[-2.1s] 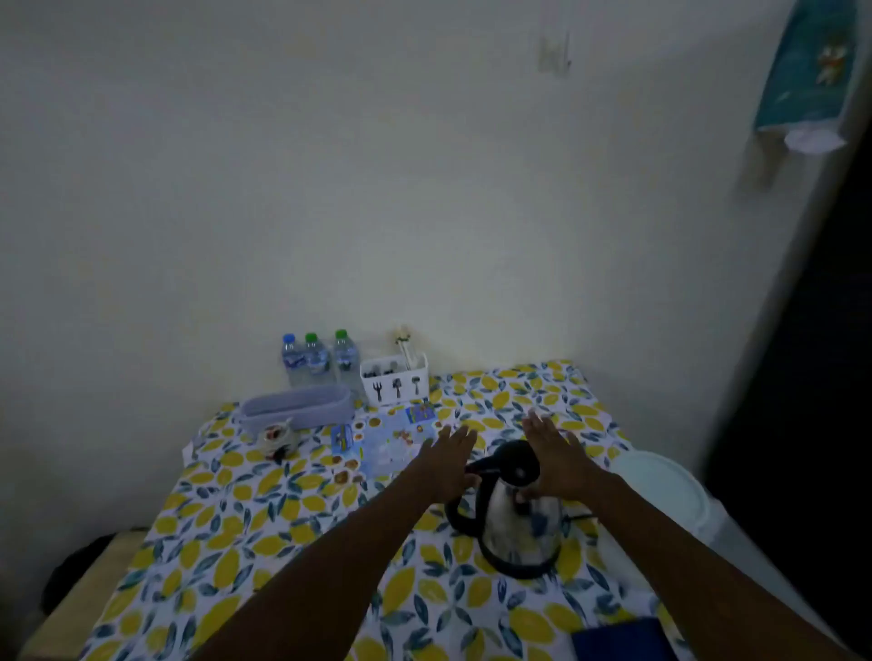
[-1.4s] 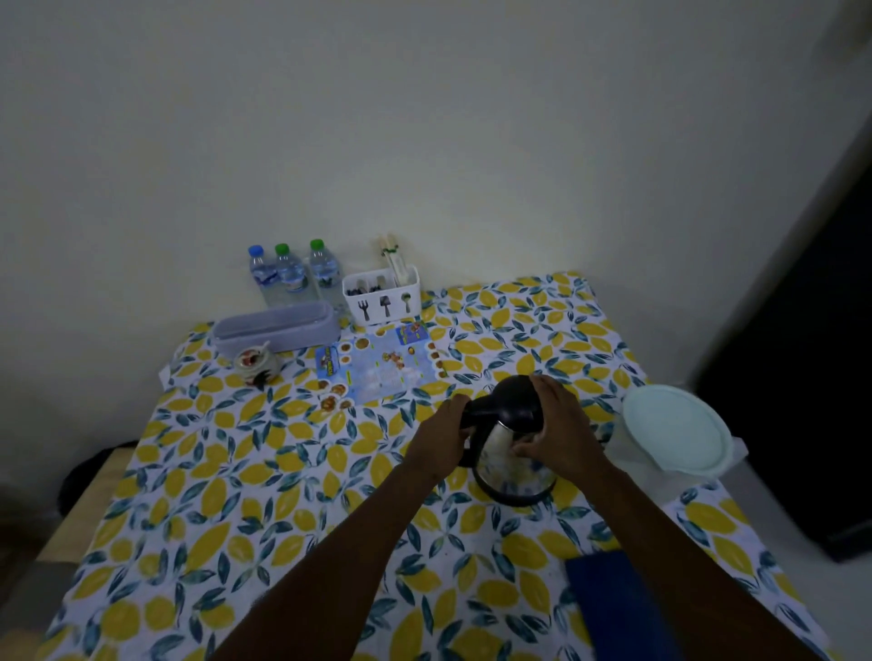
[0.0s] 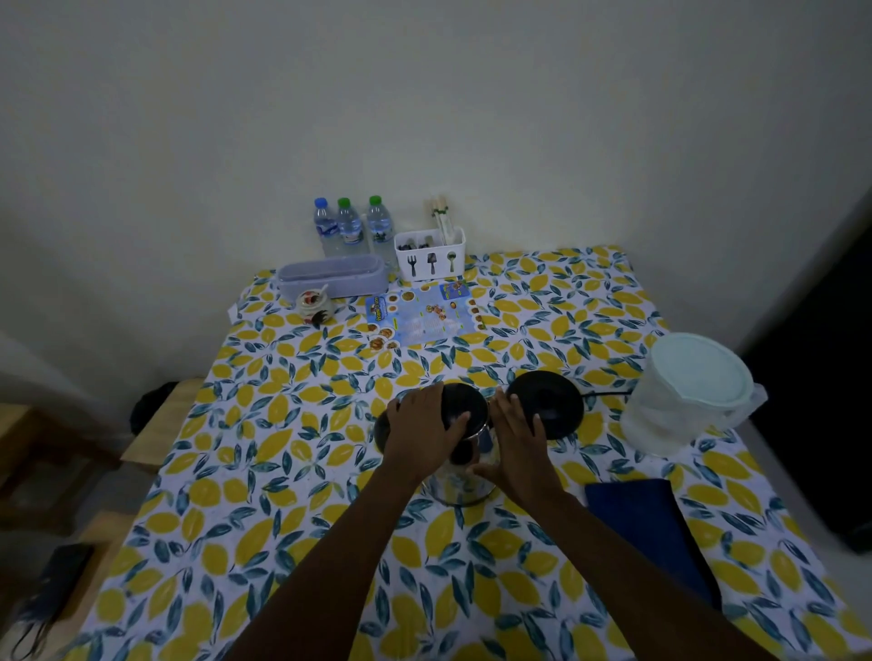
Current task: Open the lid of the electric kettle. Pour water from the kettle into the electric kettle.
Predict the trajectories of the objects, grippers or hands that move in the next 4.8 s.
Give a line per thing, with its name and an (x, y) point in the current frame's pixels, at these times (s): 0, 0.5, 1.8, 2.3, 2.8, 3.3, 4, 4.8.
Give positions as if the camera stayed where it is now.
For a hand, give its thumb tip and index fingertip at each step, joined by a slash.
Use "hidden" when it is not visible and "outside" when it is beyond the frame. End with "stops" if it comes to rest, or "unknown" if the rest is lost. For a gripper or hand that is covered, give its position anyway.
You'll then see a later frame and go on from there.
plastic pitcher with mint lid: (685, 395) (685, 395) (685, 395) (680, 394) (658, 389) (570, 382) (543, 374) (533, 369)
left hand: (464, 405)/(441, 382) (376, 404)/(392, 401) (738, 394)/(708, 359) (701, 421)/(724, 366) (671, 423)/(699, 364) (592, 412)/(601, 340) (559, 406)/(524, 334) (549, 401)/(495, 335)
right hand: (462, 465)/(494, 397) (464, 473)/(493, 404) (777, 387)/(769, 382) (740, 367)/(738, 405) (717, 370)/(725, 400) (613, 341)/(632, 369) (538, 321)/(571, 339) (514, 321)/(553, 326)

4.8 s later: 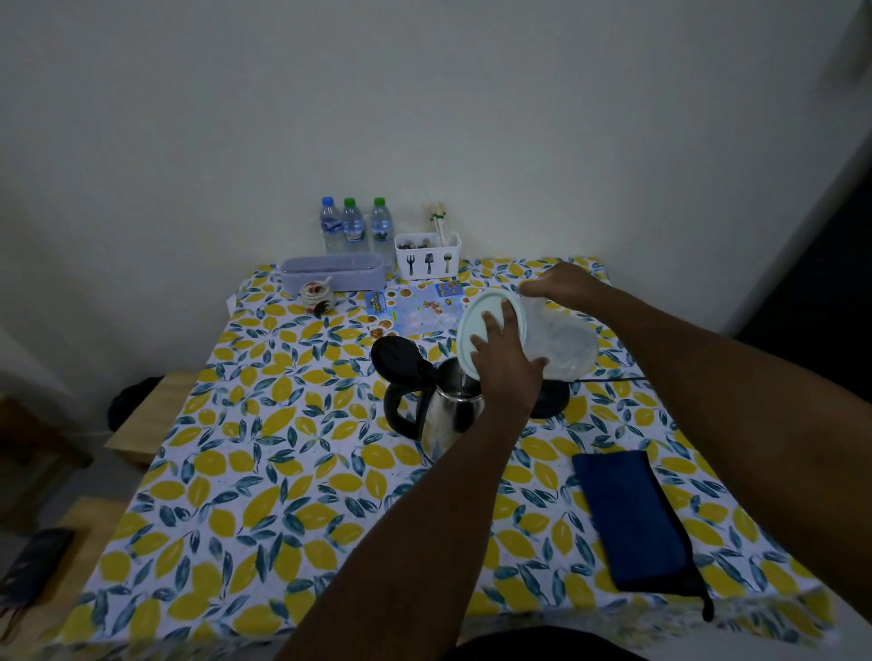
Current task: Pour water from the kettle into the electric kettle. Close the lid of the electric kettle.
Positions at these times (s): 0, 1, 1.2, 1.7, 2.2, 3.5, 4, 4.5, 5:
steel electric kettle with black lid and handle: (451, 410) (451, 410) (451, 410) (451, 410) (451, 410) (451, 410) (451, 410) (451, 410) (467, 417)
plastic pitcher with mint lid: (533, 338) (536, 348) (536, 349) (536, 347) (551, 362) (643, 367) stops
left hand: (548, 362)/(503, 304) (549, 371)/(503, 312) (549, 370)/(504, 311) (547, 371)/(508, 309) (572, 391)/(577, 327) (666, 390)/(681, 355) (591, 388)/(591, 358) (425, 375)/(399, 338) (475, 393)/(478, 367)
right hand: (519, 294)/(553, 297) (520, 300)/(548, 307) (519, 300)/(547, 308) (524, 297)/(556, 305) (585, 323)/(598, 344) (701, 349)/(686, 360) (631, 389)/(650, 355) (482, 423)/(510, 368) (489, 427)/(506, 377)

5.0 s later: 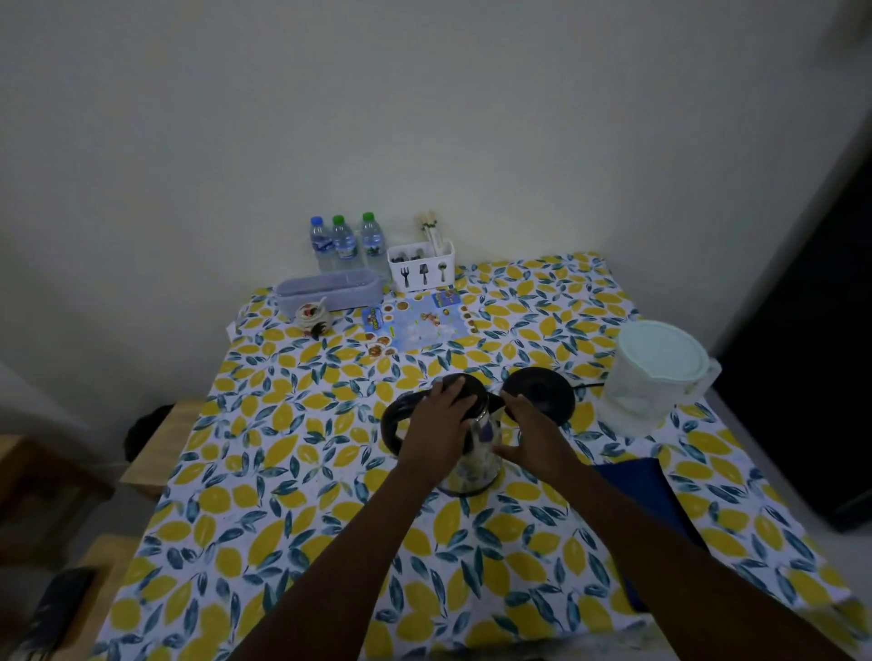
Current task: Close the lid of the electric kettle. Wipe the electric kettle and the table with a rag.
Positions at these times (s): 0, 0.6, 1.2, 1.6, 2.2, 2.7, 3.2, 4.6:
dark blue rag: (649, 511) (649, 511) (647, 529) (626, 506) (465, 389) (454, 408) (500, 395) (474, 473)
left hand: (470, 417)/(472, 389) (510, 446)/(513, 419) (585, 508)/(585, 481) (561, 477)/(560, 452) (430, 411)/(414, 392) (423, 408)/(415, 395) (461, 409)/(433, 401) (456, 415)/(435, 390)
right hand: (489, 450)/(503, 394) (546, 476)/(560, 429) (619, 538)/(617, 497) (617, 491)/(607, 464) (458, 378)/(448, 358) (437, 391)/(441, 375) (467, 373)/(468, 386) (458, 472)/(499, 453)

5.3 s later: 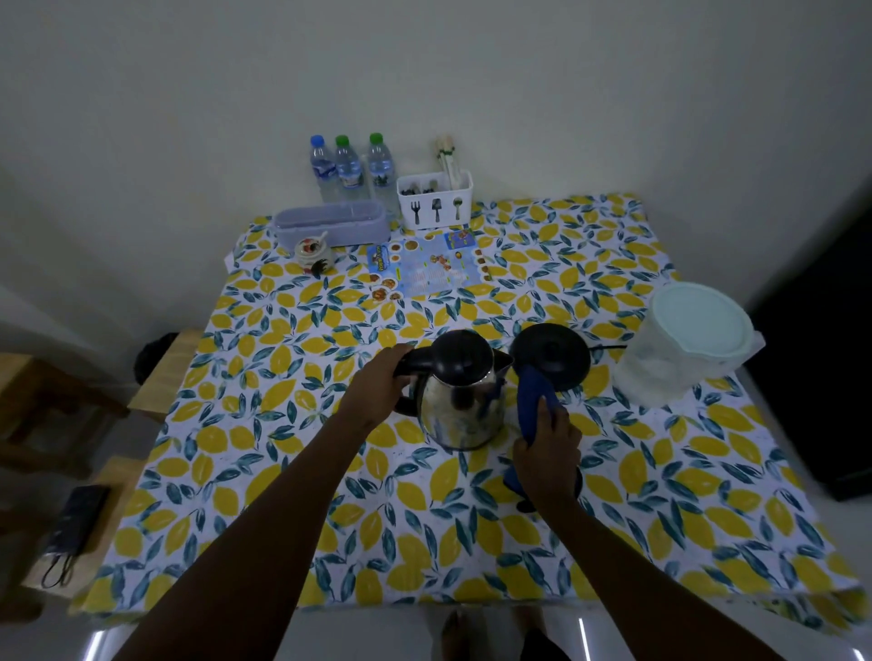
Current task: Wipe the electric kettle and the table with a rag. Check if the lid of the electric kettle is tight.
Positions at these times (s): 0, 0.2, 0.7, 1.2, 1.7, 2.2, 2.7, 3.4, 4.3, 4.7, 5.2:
steel electric kettle with black lid and handle: (461, 390) (456, 367) (456, 353) (454, 348) (454, 348) (454, 348) (454, 348) (454, 348) (454, 348) (454, 348) (445, 351)
dark blue rag: (537, 433) (549, 432) (537, 424) (468, 455) (473, 464) (438, 448) (488, 449) (519, 466) (645, 482) (644, 438) (644, 438)
left hand: (412, 373)/(413, 355) (406, 357)/(409, 337) (405, 375)/(383, 336) (409, 505)/(372, 442) (406, 512)/(371, 443) (406, 512)/(371, 443) (407, 512)/(371, 443) (406, 510)/(371, 444) (535, 512)/(526, 459) (497, 457)/(488, 422) (396, 347)/(393, 307)
right hand: (525, 444)/(544, 407) (529, 442)/(548, 403) (506, 435)/(517, 405) (445, 471)/(441, 438) (464, 488)/(455, 451) (433, 463)/(426, 429) (470, 469)/(471, 435) (509, 475)/(504, 445) (597, 492)/(610, 458) (551, 441)/(557, 403) (436, 358)/(455, 297)

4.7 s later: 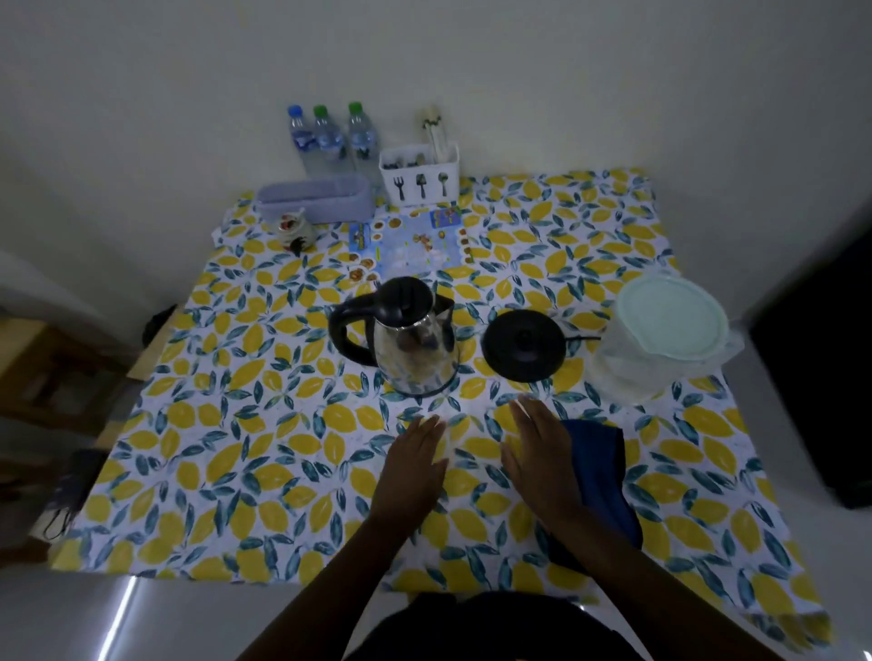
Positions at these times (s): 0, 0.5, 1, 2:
steel electric kettle with black lid and handle: (411, 338) (403, 339) (406, 341) (522, 314)
left hand: (441, 452)/(436, 416) (344, 335)/(342, 293) (357, 319)/(360, 296) (474, 284)/(477, 258)
right hand: (499, 439)/(510, 399) (384, 347)/(407, 284) (391, 344)/(409, 280) (513, 317)/(537, 250)

